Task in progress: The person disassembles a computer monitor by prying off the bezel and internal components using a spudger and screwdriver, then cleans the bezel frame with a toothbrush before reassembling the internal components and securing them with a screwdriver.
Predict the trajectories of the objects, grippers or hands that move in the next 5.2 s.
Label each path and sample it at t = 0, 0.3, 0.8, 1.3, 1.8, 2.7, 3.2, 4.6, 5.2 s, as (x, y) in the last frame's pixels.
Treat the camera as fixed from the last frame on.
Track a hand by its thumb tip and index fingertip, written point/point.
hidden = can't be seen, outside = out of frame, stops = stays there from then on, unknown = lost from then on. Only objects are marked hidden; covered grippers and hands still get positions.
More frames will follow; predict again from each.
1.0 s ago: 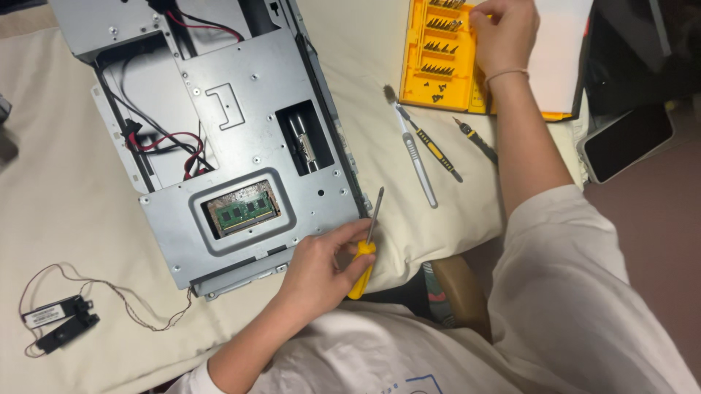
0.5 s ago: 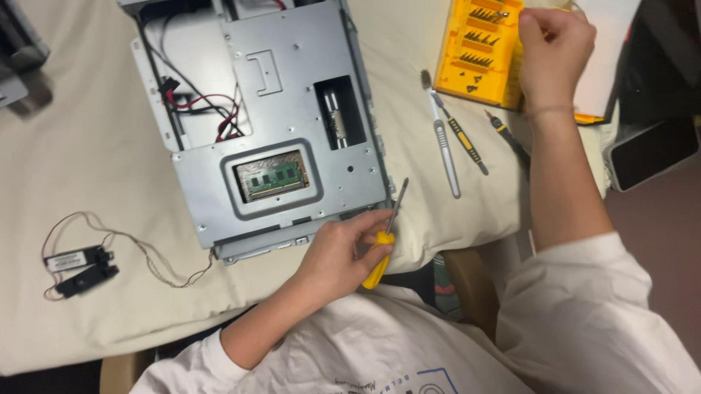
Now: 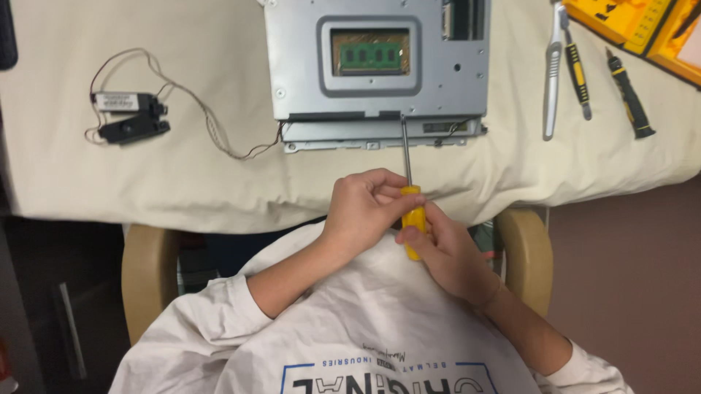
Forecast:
yellow-handled screwdriver: (411, 194) (367, 202) (359, 199) (357, 194) stops
left hand: (420, 199)/(407, 183) (372, 206)/(366, 188) (363, 203)/(359, 188) (360, 198)/(358, 184) (360, 199)/(358, 185) (363, 198)/(355, 190) (366, 213)/(345, 210) (359, 204)/(355, 206) (363, 209)/(357, 206)
right hand: (407, 223)/(400, 211) (367, 228)/(358, 216) (356, 226)/(349, 224) (354, 222)/(348, 221) (357, 222)/(349, 220) (374, 228)/(356, 234) (356, 225)/(353, 231) (366, 230)/(363, 219) (370, 232)/(357, 227)

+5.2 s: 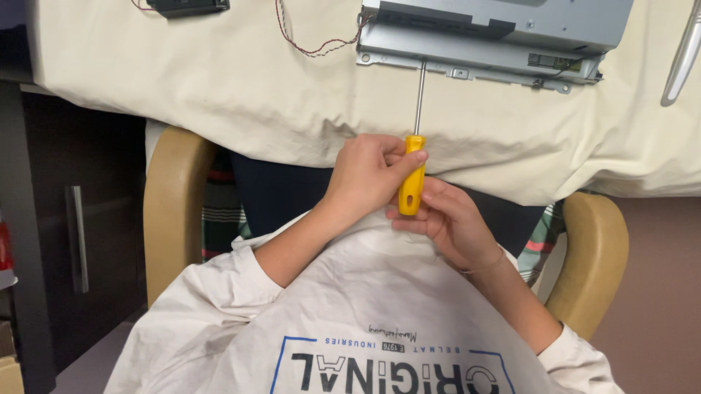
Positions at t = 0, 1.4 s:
left hand: (421, 159)/(410, 160) (420, 176)/(411, 157)

